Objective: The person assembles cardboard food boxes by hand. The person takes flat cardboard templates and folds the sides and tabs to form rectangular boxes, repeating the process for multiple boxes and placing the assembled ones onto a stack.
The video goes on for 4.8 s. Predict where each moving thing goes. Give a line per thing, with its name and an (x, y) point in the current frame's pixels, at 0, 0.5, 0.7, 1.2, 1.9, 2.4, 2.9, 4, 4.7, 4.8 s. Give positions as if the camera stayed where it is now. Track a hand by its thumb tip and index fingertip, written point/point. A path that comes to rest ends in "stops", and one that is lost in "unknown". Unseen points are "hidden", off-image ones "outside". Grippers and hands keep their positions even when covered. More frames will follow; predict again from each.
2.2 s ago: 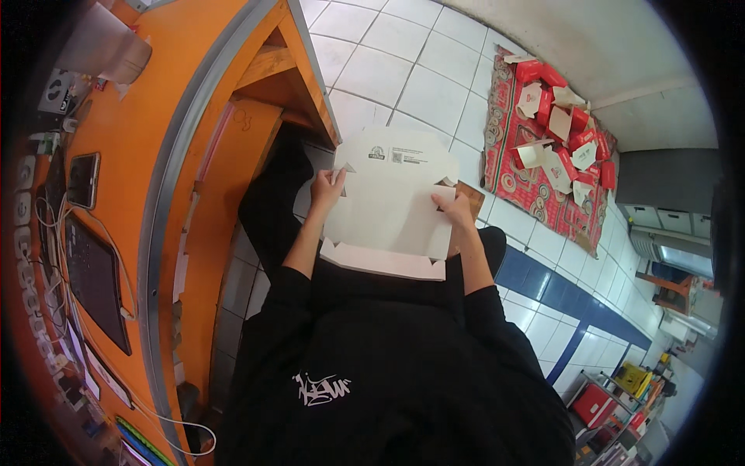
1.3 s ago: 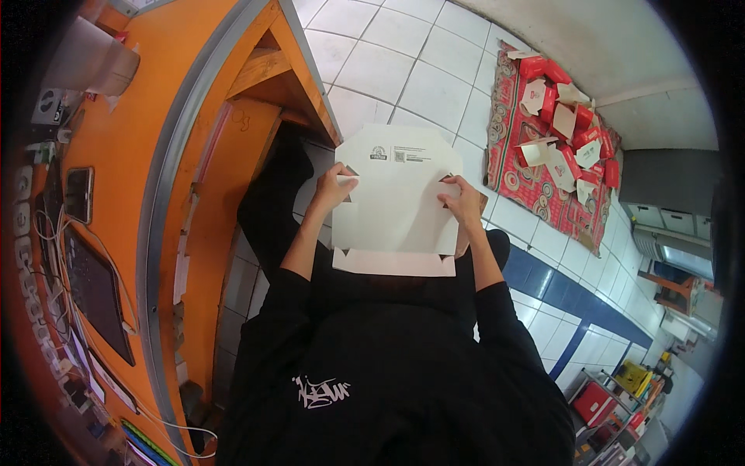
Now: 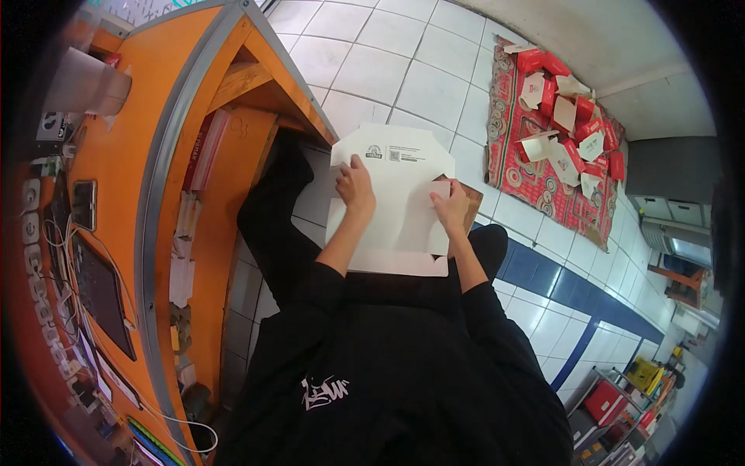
stack of flat cardboard box templates: (392, 200) (393, 202) (387, 204) (391, 210) (366, 218) (365, 220) (366, 230) (393, 198) (415, 185) (415, 182)
left hand: (359, 171)/(354, 166) (350, 183)/(331, 169) (346, 191)/(329, 171) (381, 202)/(380, 185) (384, 212)/(375, 195) (384, 227)/(379, 210) (353, 211)/(337, 188) (352, 229)/(362, 215) (388, 172)/(397, 162) (392, 164)/(406, 152)
right hand: (432, 194)/(443, 183) (432, 197)/(446, 182) (412, 165)/(432, 128) (399, 167)/(401, 142) (374, 225)/(375, 219) (373, 236)/(372, 231) (401, 211)/(400, 203) (409, 204)/(397, 190) (406, 181)/(402, 176) (421, 173)/(414, 171)

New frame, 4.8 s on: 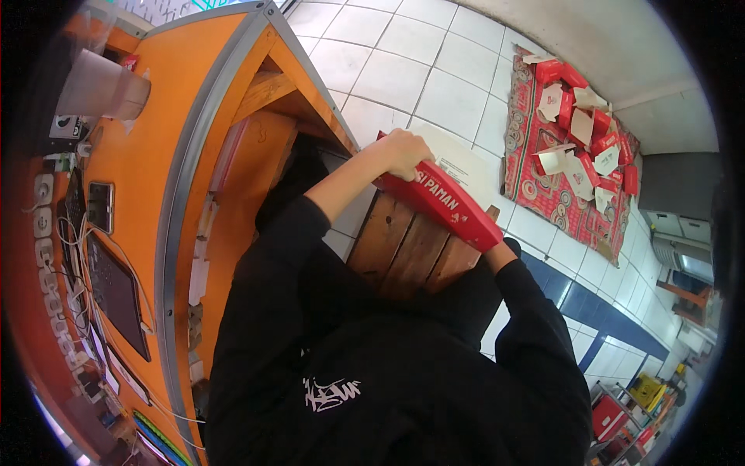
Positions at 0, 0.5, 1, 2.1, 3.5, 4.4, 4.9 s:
stack of flat cardboard box templates: (435, 196) (446, 177) (442, 177) (415, 210) (400, 246) stops
red and white cardboard food box: hidden hidden hidden hidden (363, 244) (401, 306) (395, 314)
left hand: (414, 177)/(428, 166) (426, 155)/(429, 140) (427, 153)/(429, 145) (417, 280)/(421, 260) (367, 237)/(380, 231) (402, 346)/(402, 336) (401, 345)/(410, 325)
right hand: (442, 187)/(434, 183) (499, 192)/(483, 187) (456, 207)/(488, 204) (456, 233)/(484, 222) (394, 309)/(385, 282) (409, 318)/(400, 300) (404, 340)/(398, 321)

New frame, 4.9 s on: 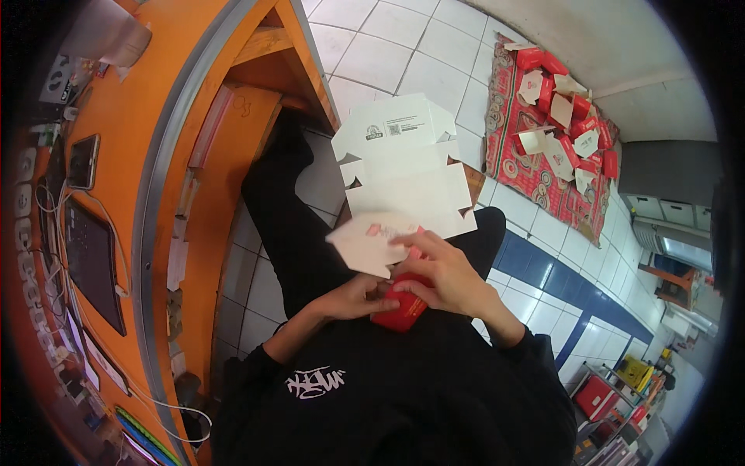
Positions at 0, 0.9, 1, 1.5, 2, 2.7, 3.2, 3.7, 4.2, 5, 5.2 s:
red and white cardboard food box: (390, 270) (407, 232) (406, 244) (409, 276) (388, 202) (372, 199) (379, 168) (396, 183) (579, 119) hidden hidden
red and white cardboard box template: hidden hidden hidden hidden hidden hidden hidden hidden hidden (398, 161) (370, 157)
left hand: (398, 305)/(404, 286) (407, 268)/(411, 253) (407, 276)/(409, 266) (406, 272)/(413, 277) (380, 195)/(389, 183) (379, 217)/(378, 196) (417, 244)/(412, 222) (372, 236)/(334, 185) (396, 188)/(381, 149) (423, 198)/(416, 191) (397, 183)/(392, 179)
right hand: (403, 296)/(396, 274) (434, 226)/(428, 196) (436, 238)/(434, 221) (427, 253)/(428, 235) (388, 265)/(397, 232) (419, 247)/(411, 227) (414, 224)/(437, 163) (470, 217)/(460, 176) (611, 170)/(602, 163) (437, 213)/(437, 206) (413, 251)/(421, 223)

